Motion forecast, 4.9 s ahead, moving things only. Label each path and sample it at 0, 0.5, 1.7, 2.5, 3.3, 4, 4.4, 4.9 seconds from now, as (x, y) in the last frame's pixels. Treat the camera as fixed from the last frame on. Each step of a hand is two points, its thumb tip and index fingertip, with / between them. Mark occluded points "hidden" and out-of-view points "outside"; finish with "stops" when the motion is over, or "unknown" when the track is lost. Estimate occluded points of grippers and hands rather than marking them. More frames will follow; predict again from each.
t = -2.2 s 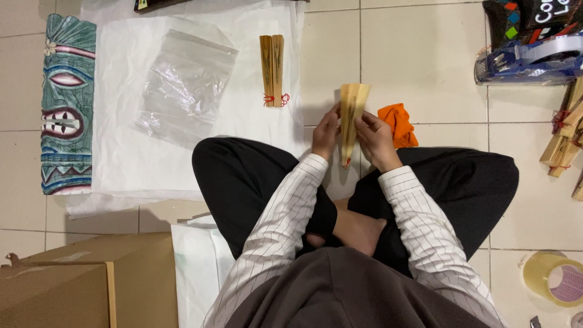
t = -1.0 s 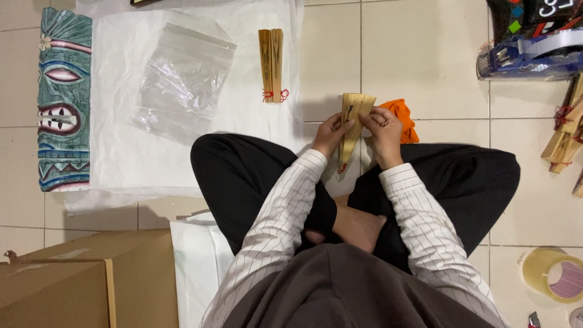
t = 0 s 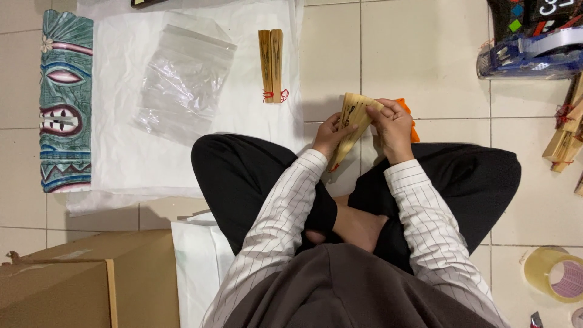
right hand: (367, 107)/(375, 100) (366, 110)/(376, 103) (366, 106)/(370, 103) (374, 103)/(372, 98) (370, 105)/(378, 100) (371, 105)/(379, 100) (387, 98)/(382, 98) (368, 110)/(374, 103)

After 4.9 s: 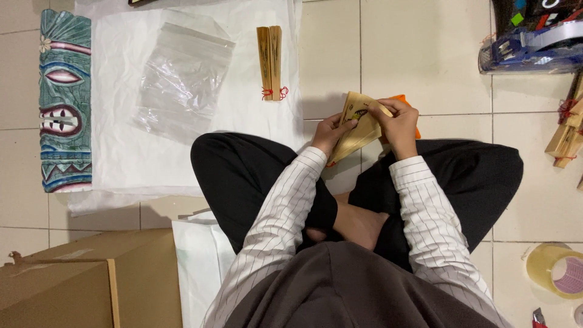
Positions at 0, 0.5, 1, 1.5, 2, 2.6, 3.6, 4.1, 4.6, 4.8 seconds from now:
wooden folding fan with butterfly: (357, 124) (357, 125) (359, 129) (354, 124) (352, 121) (357, 128) (349, 119) (341, 112) (340, 114) (347, 115)
orange cloth: (402, 113) (402, 113) (402, 113) (402, 113) (402, 113) (402, 113) (402, 113) (390, 115) (352, 121) (339, 125)
left hand: (360, 120)/(353, 113) (359, 120)/(352, 113) (362, 124)/(354, 117) (355, 118)/(348, 111) (351, 115)/(345, 109) (360, 123)/(353, 116) (345, 113)/(339, 109) (324, 103)/(324, 102) (329, 105)/(328, 101) (332, 109)/(334, 103)
right hand: (368, 106)/(375, 100) (376, 101)/(374, 101) (368, 106)/(374, 100) (366, 106)/(372, 101) (372, 105)/(377, 101) (374, 106)/(372, 104) (372, 108)/(377, 97) (377, 154)/(382, 118) (352, 132)/(350, 120) (339, 132)/(337, 120)

